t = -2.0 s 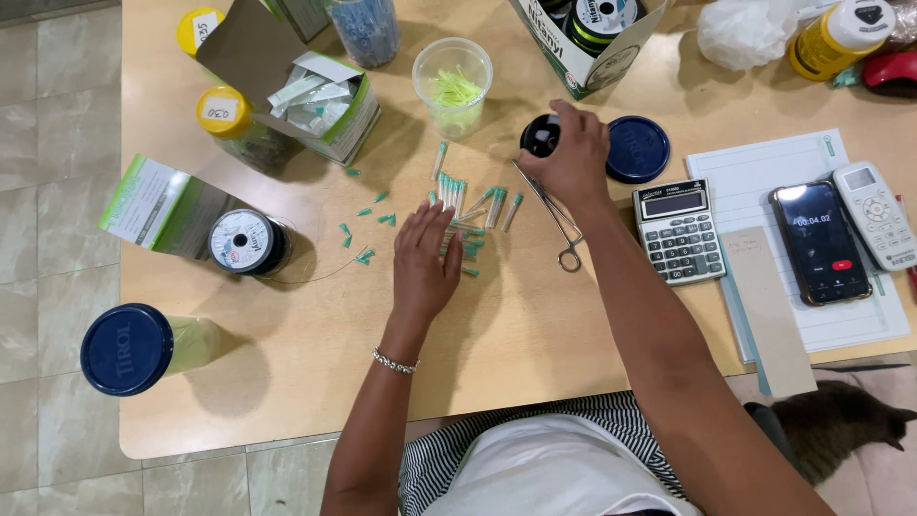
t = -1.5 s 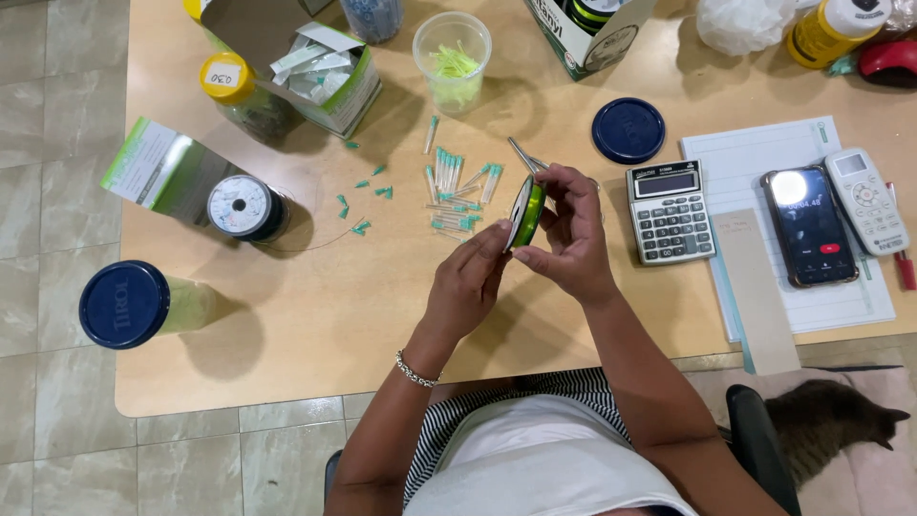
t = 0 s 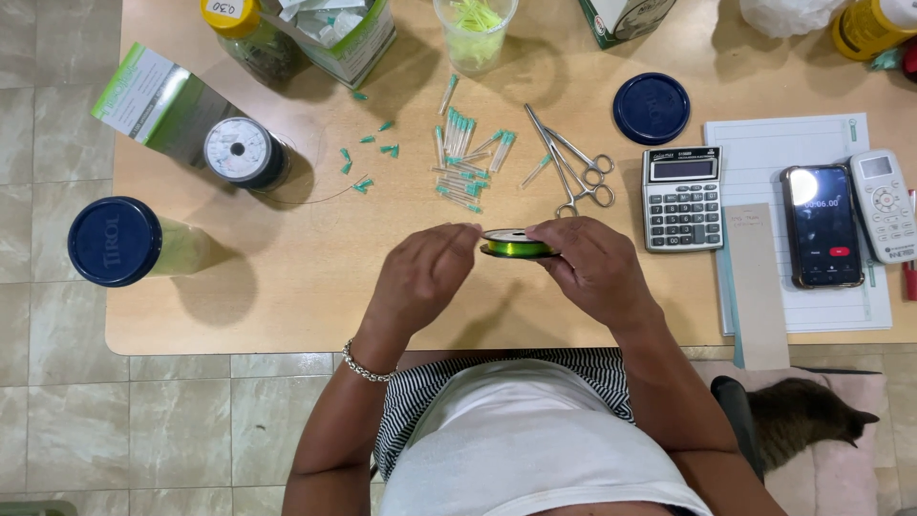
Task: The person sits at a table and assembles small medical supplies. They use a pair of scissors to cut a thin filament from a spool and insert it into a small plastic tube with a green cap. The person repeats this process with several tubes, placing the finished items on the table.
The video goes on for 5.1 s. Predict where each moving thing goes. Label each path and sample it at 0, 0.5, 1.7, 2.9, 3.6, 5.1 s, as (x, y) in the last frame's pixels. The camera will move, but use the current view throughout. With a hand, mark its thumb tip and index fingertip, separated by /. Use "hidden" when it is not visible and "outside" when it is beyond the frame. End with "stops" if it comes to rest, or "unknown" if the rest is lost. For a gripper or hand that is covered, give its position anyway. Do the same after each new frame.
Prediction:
black spool of green filament: (517, 244) (514, 248) (514, 246) (548, 228) (563, 221) (513, 234)
left hand: (474, 239)/(477, 226) (472, 253)/(473, 236) (488, 278)/(480, 283) (397, 230)/(401, 224) (424, 244)/(415, 223) (484, 266)/(445, 200)
right hand: (533, 244)/(532, 233) (531, 250)/(525, 242) (528, 250)/(512, 253) (566, 239)/(579, 214) (575, 235)/(596, 205) (510, 255)/(525, 233)

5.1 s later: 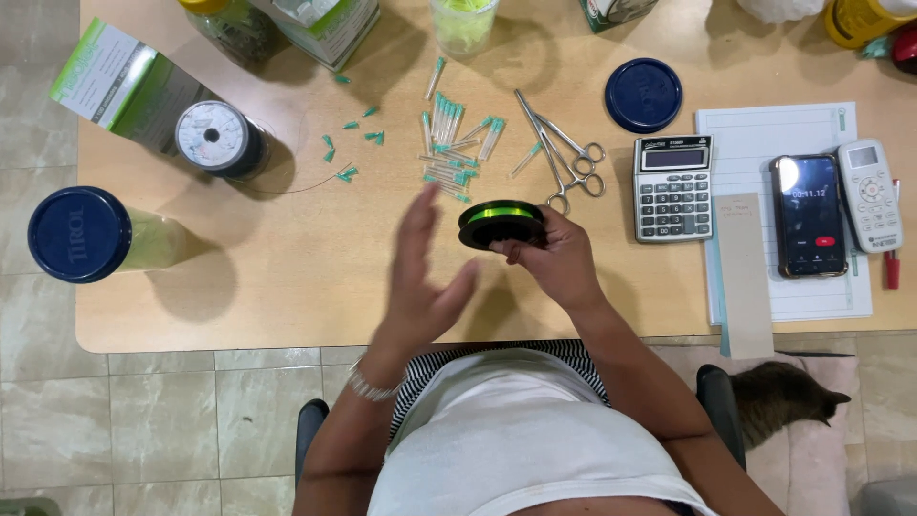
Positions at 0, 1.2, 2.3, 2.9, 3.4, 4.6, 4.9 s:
black spool of green filament: (502, 225) (563, 73) stops
small steel scissors: (570, 142) (568, 142) (580, 142) (588, 129) stops
needle with green hub: (534, 151) (534, 151) (534, 151) (534, 151) (534, 151) (564, 189) (531, 210)
clear plastic needle cap: (521, 165) (521, 165) (521, 165) (521, 165) (521, 165) (549, 199) (515, 222)
thin strand of filament: hidden (522, 108) (515, 122) (538, 169) hidden hidden hidden
left hand: (472, 259)/(431, 192) (529, 109)/(529, 111) (528, 119)/(526, 121) (543, 170)/(542, 172) (459, 209)/(453, 183) (442, 225)/(444, 225) (450, 218)/(442, 205)
right hand: (499, 247)/(515, 224) (590, 169)/(594, 149) (574, 158)/(570, 165) (547, 175)/(545, 163) (688, 145)/(698, 135) (577, 179)/(573, 178) (542, 205)/(538, 202)

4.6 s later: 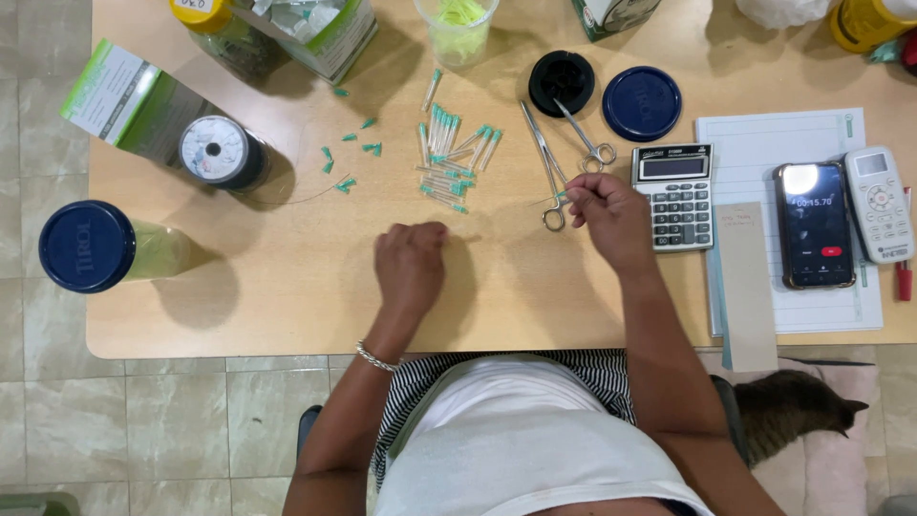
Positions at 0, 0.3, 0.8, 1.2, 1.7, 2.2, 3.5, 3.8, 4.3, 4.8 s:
needle with green hub: (563, 198) (529, 219) (467, 225) (441, 226) (443, 234) (443, 235) (446, 237) (434, 233) stops
clear plastic needle cap: (547, 209) (511, 233) (417, 212) stops
left hand: (441, 235)/(443, 234) (447, 229)/(439, 216) (471, 237)/(468, 217) (445, 234)/(444, 216) (448, 245)/(443, 222) (449, 245)/(443, 223) (453, 247)/(446, 225) (442, 241)/(431, 215) stops
right hand: (575, 189)/(571, 188) (538, 216)/(535, 213) (514, 235)/(513, 210) (498, 269)/(497, 267) (502, 276)/(505, 281) (507, 274)/(506, 280) (500, 269)/(497, 269) (502, 274)/(506, 273) (504, 268)/(505, 262) (499, 264)/(503, 264)

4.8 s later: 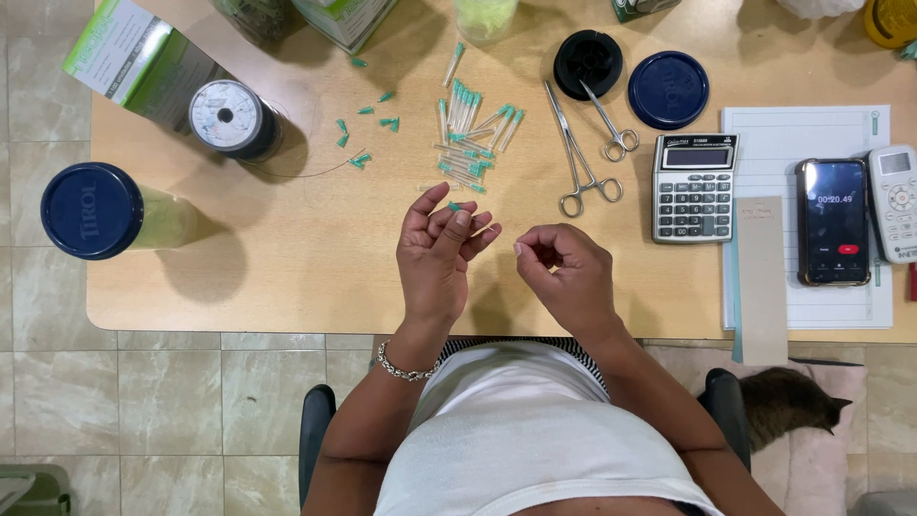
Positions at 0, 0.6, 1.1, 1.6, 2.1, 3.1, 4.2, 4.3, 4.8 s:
needle with green hub: (454, 206) (468, 213) (515, 247) (490, 233) (499, 238) (503, 237) (498, 234) (495, 231) (372, 193)
thin strand of filament: (510, 242) (509, 240) (521, 230) (522, 286) (515, 217) (525, 288) (499, 227) (498, 224) (480, 220)
left hand: (463, 213)/(445, 190) (476, 219)/(455, 192) (518, 253)/(500, 218) (493, 243)/(489, 227) (503, 247)/(497, 232) (505, 245)/(499, 229) (502, 243)/(495, 228) (497, 241)/(491, 226) (374, 200)/(371, 189)
right hand: (520, 246)/(525, 246) (516, 244)/(520, 244) (528, 213)/(522, 214) (689, 123)/(713, 130) (528, 197)/(541, 191) (521, 189)/(519, 180) (495, 217)/(497, 213) (496, 215)/(494, 210) (579, 208)/(603, 189)

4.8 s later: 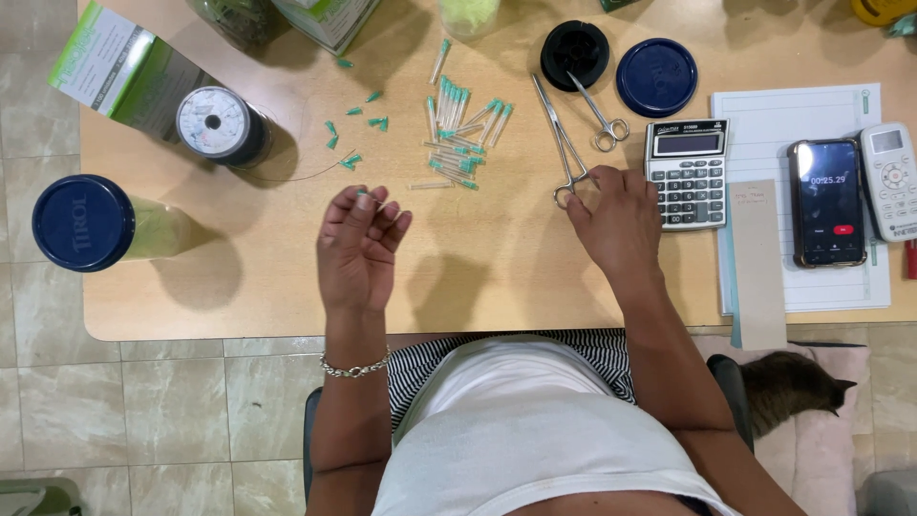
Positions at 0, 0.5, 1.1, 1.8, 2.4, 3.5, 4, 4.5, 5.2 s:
long steel forceps: (565, 143) (557, 158) (497, 261) (486, 261) (489, 255) (498, 260) (501, 264) (585, 182) (582, 182)
needle with green hub: (361, 192) (426, 215) (423, 202) (455, 205) (457, 209) (464, 206) (468, 210) (446, 202) (497, 238)
thin strand of filament: (471, 214) (452, 211) (443, 193) (477, 195) hidden (483, 195) (477, 209) (471, 223) (504, 236)
left hand: (363, 198)/(361, 188) (415, 218)/(410, 211) (417, 206)/(408, 207) (450, 210)/(440, 209) (454, 209)/(456, 208) (461, 207)/(463, 210) (467, 213)/(469, 212) (441, 206)/(446, 201) (489, 238)/(498, 237)
right hand: (571, 199)/(594, 178) (576, 208)/(600, 173) (501, 366)/(513, 314) (481, 330)/(505, 316) (485, 325)/(516, 312) (489, 328)/(508, 322) (495, 342)/(509, 320) (586, 245)/(611, 223) (506, 240)/(508, 222)

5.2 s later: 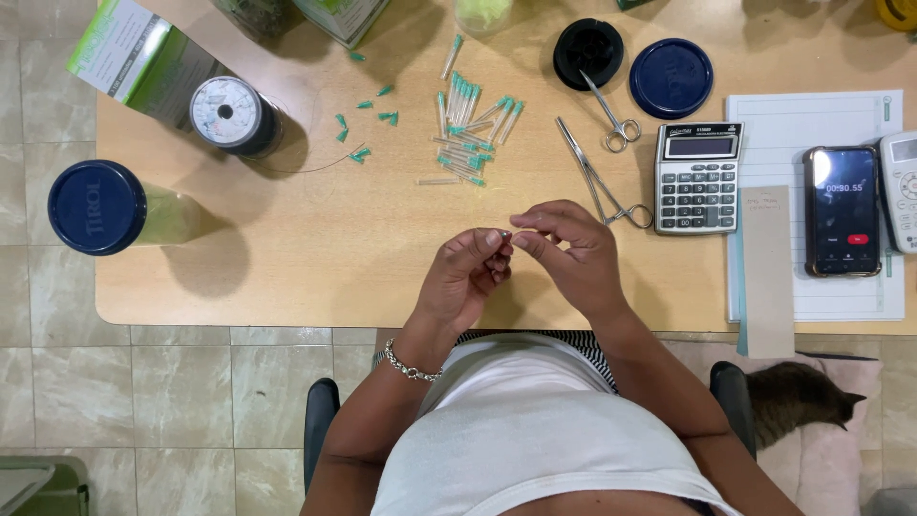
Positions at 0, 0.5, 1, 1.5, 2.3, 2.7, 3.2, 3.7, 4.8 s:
needle with green hub: (504, 235) (377, 220) (335, 164) (411, 153) stops
thin strand of filament: (512, 234) (508, 227) (505, 220) (502, 214) (503, 239) (511, 240) (504, 233) (507, 229) (459, 189)
left hand: (496, 235)/(506, 235) (363, 223)/(365, 218) (340, 174)/(329, 162) (499, 247)/(493, 215) (510, 249)/(491, 231) (506, 246)/(502, 238) (512, 251)/(502, 226) (511, 251)/(503, 226) (446, 205)/(432, 191)
right hand: (513, 238)/(516, 219) (718, 167)/(733, 168) (661, 149)/(653, 158) (507, 213)/(516, 219) (519, 243)/(533, 219) (516, 240)/(543, 210) (515, 238)/(542, 207) (519, 227)/(545, 202) (600, 248)/(631, 215)

